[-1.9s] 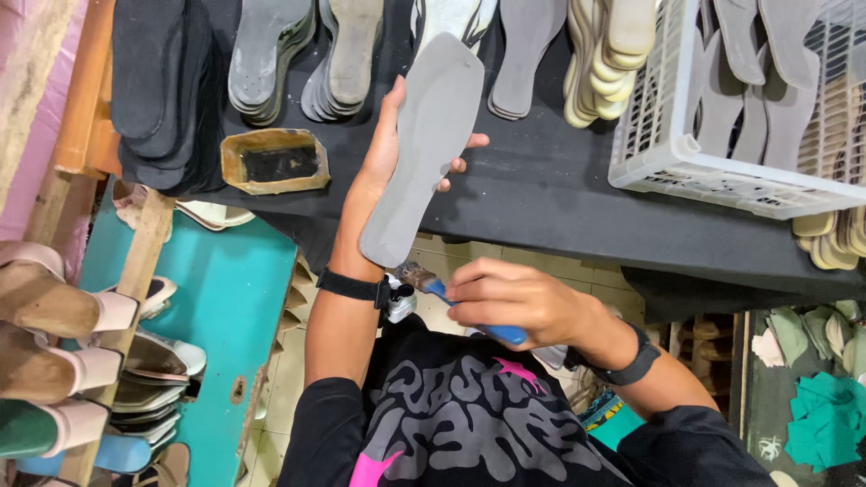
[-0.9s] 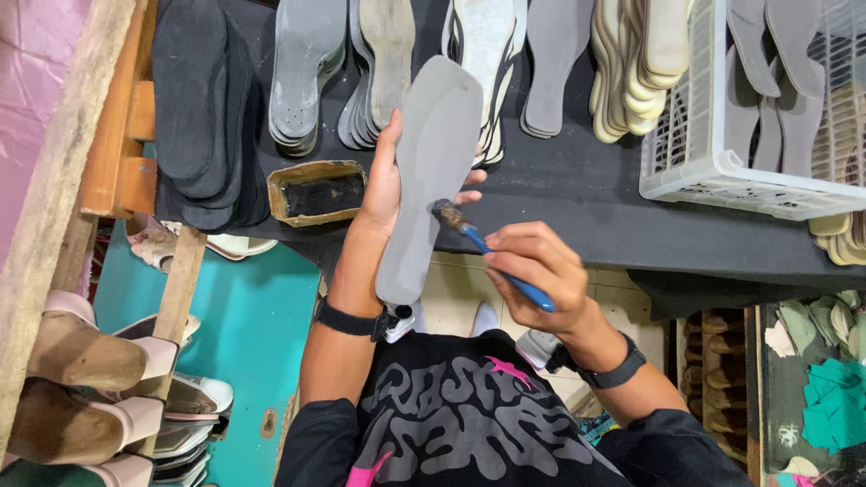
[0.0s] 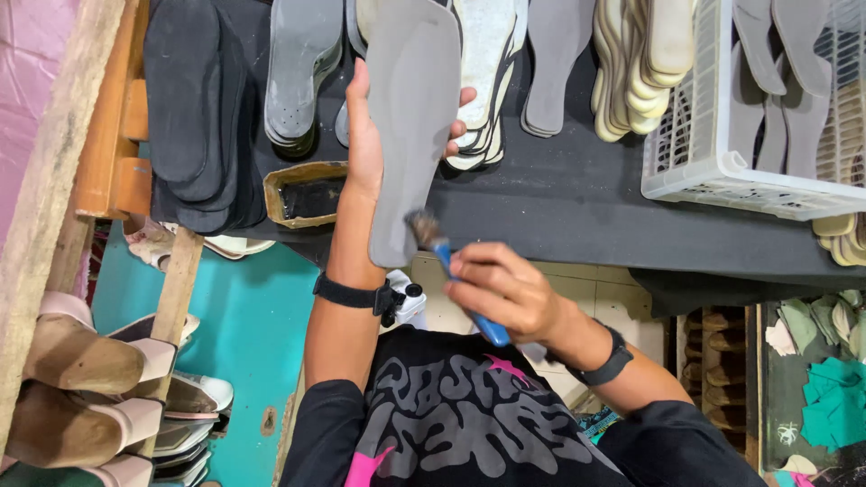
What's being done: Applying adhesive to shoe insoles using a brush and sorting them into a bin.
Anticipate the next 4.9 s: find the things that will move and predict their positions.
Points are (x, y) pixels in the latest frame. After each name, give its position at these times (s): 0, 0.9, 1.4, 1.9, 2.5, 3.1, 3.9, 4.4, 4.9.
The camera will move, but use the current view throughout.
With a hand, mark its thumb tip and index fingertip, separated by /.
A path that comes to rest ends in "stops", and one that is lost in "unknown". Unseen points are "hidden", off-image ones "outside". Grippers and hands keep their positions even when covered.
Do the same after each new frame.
gray insole: (410, 124) (400, 128) (412, 148) (405, 163) (409, 168) (435, 206) (538, 254) (587, 266) (597, 267)
blue-handled glue brush: (456, 276) (456, 279) (470, 249) (455, 279) (450, 299) (506, 289) (677, 277) (712, 242) (758, 245)
left hand: (351, 63)/(445, 57) (337, 76)/(425, 63) (354, 94)/(443, 86) (347, 107)/(438, 99) (354, 111)/(446, 109) (389, 146)/(473, 151) (512, 193)/(569, 196) (572, 209)/(606, 207) (589, 207)/(608, 206)
right hand: (459, 291)/(454, 279) (448, 294)/(450, 285) (464, 252)/(468, 242) (455, 288)/(453, 283) (450, 310)/(452, 302) (500, 307)/(503, 298) (665, 278)/(676, 273) (704, 269)/(712, 254) (741, 259)/(766, 249)

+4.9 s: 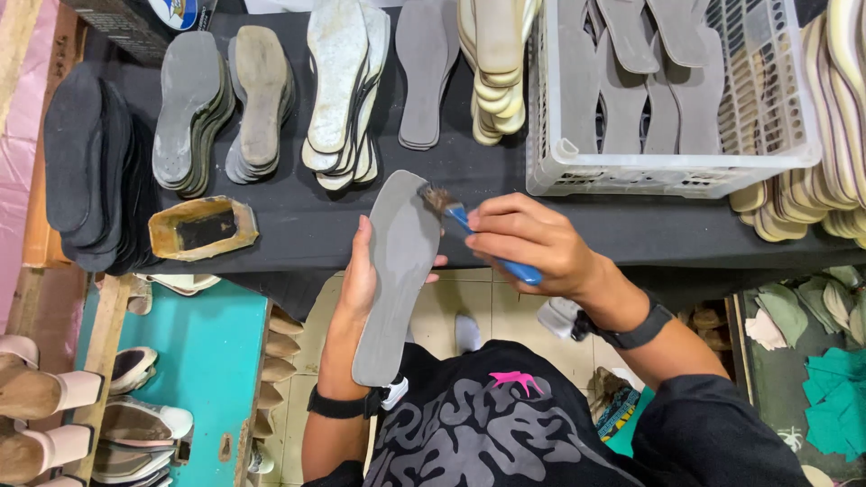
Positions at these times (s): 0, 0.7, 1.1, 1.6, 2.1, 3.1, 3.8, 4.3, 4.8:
gray insole: (398, 273) (406, 270) (402, 257) (403, 251) (416, 259) (400, 249) (418, 268) (420, 275) (410, 278)
blue-handled glue brush: (479, 234) (467, 238) (469, 282) (456, 284) (480, 211) (450, 271) (470, 224) (464, 274) (457, 312)
left hand: (360, 217)/(416, 211) (366, 217)/(421, 212) (355, 208)/(415, 196) (355, 204)/(411, 186) (374, 206)/(429, 195) (355, 196)/(414, 184) (379, 213)/(436, 205) (384, 217)/(436, 205) (370, 223)/(428, 213)
right hand: (477, 250)/(473, 237) (468, 252)/(463, 243) (468, 296)/(462, 285) (458, 293)/(452, 283) (477, 223)/(479, 211) (450, 282)/(447, 272) (466, 235)/(463, 227) (459, 291)/(457, 284) (457, 325)/(449, 318)

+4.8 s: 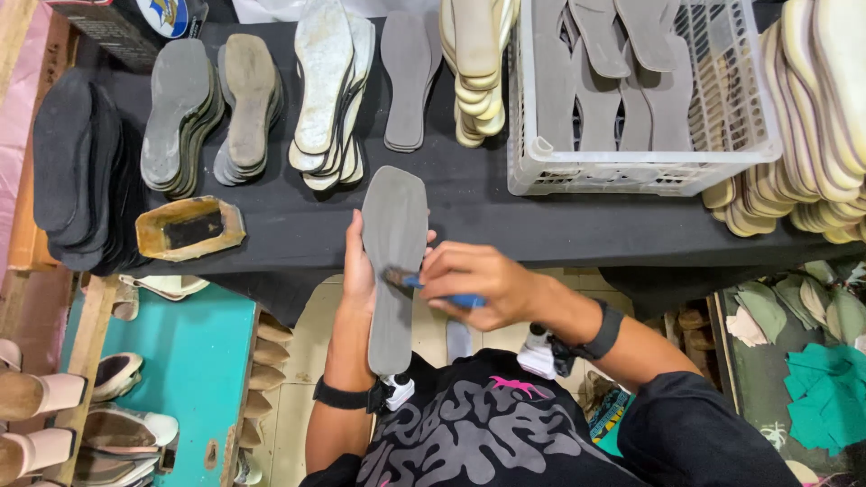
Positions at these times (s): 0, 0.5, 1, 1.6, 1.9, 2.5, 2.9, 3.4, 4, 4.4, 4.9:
gray insole: (394, 265) (397, 263) (402, 259) (399, 255) (388, 240) (357, 219) (344, 239) (286, 235) (231, 232) (224, 232) (181, 227)
blue-handled glue brush: (434, 289) (436, 287) (443, 245) (430, 235) (441, 300) (384, 289) (339, 157) (244, 160) (168, 192) (153, 176) (102, 290)
left hand: (354, 211)/(411, 202) (358, 208)/(421, 203) (364, 207)/(414, 199) (360, 201)/(411, 192) (339, 191)/(404, 176) (301, 170)/(368, 153) (301, 184)/(361, 175) (247, 179)/(303, 169) (184, 180)/(244, 172) (176, 177)/(242, 168) (120, 179)/(192, 164)
right hand: (435, 303)/(427, 294) (445, 304)/(431, 290) (450, 257)/(443, 242) (445, 248)/(428, 230) (448, 319)/(441, 308) (397, 306)/(395, 297) (349, 165)/(348, 150) (262, 182)/(252, 167) (198, 208)/(185, 198) (194, 192)/(163, 184) (157, 308)/(145, 303)

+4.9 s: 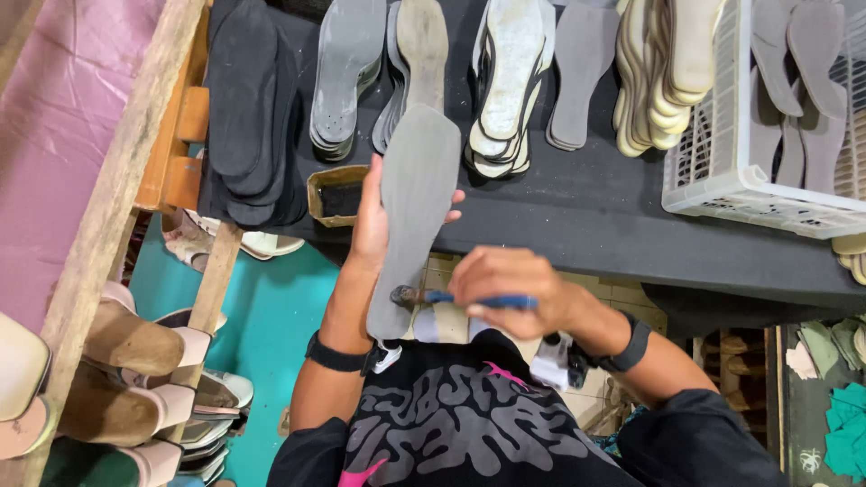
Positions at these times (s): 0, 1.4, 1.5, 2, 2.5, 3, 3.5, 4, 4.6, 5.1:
gray insole: (414, 218) (414, 245) (422, 257) (420, 274) (323, 286) (297, 308) (344, 275) (578, 245) outside outside
blue-handled glue brush: (463, 299) (479, 253) (498, 224) (482, 243) (441, 281) (375, 190) stops
left hand: (371, 157)/(436, 153) (368, 187)/(436, 182) (383, 201)/(444, 199) (389, 215)/(442, 209) (261, 246)/(320, 216) (225, 282)/(277, 244) (281, 230)/(343, 203) (565, 173)/(614, 184) outside outside
right hand: (468, 317)/(464, 312) (482, 275)/(478, 267) (496, 238)/(495, 229) (481, 258)/(479, 257) (437, 302)/(434, 294) (380, 220)/(353, 202) (433, 234)/(410, 206) (645, 255)/(644, 241) outside outside

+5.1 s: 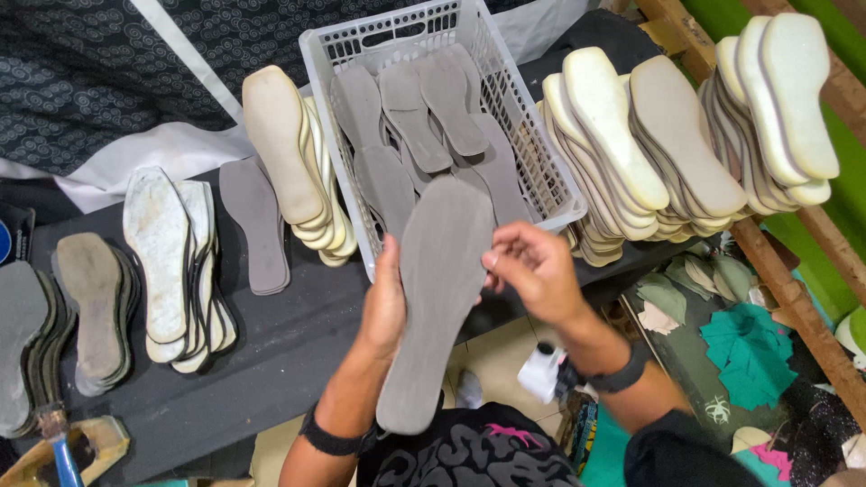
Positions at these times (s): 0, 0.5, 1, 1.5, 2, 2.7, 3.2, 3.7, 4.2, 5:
gray insole: (438, 299) (381, 85) (386, 181) (398, 196) (398, 196) (394, 187) stops
gray insole: (256, 223) (256, 223) (256, 223) (256, 223) (256, 223) (256, 223) (256, 223) (256, 223) (226, 226) (196, 226)
left hand: (385, 234)/(449, 230) (206, 277)/(243, 270) (165, 291)/(201, 285) (186, 258)/(220, 254) (215, 250)/(246, 246) (206, 324)/(238, 313) outside outside outside outside
right hand: (492, 254)/(492, 245) (413, 34)/(419, 45) (411, 142)/(411, 142) (420, 162)/(424, 166) (416, 160)/(422, 163) (365, 101)/(371, 95) (390, 340)/(384, 331) (223, 413)/(220, 407) (197, 293)/(220, 276) (152, 297)/(182, 270)

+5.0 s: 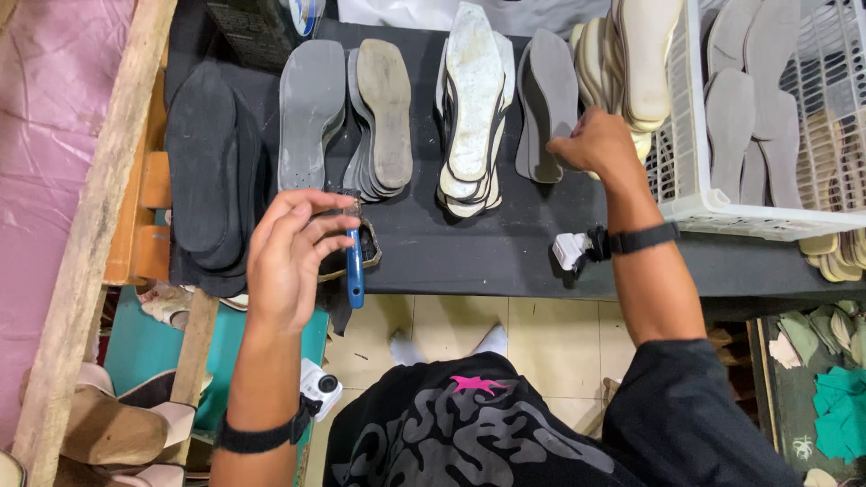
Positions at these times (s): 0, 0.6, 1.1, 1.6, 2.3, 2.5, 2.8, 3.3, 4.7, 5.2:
gray insole: (553, 99) (297, 221) (263, 302) (249, 314) (256, 330) (267, 327) (276, 327) (281, 325) (414, 278) (560, 272)
blue-handled glue brush: (353, 254) (357, 251) (361, 248) (374, 232) (378, 257) (378, 258) (386, 262) (397, 251) (531, 230) (668, 240)
left hand: (301, 209)/(325, 202) (289, 207)/(322, 183) (244, 286)/(280, 262) (231, 298)/(265, 276) (234, 312)/(268, 289) (243, 312)/(274, 290) (250, 312)/(279, 289) (213, 317)/(286, 281) (369, 253)/(434, 232) (571, 248)/(595, 239)
right hand: (553, 145)/(583, 135) (398, 319)/(393, 274) (370, 289)/(332, 277) (368, 263)/(344, 250) (353, 273)/(349, 265) (351, 276)/(346, 268) (354, 277)/(351, 269) (376, 266)/(374, 257) (547, 243)/(551, 224) (727, 243)/(731, 235)

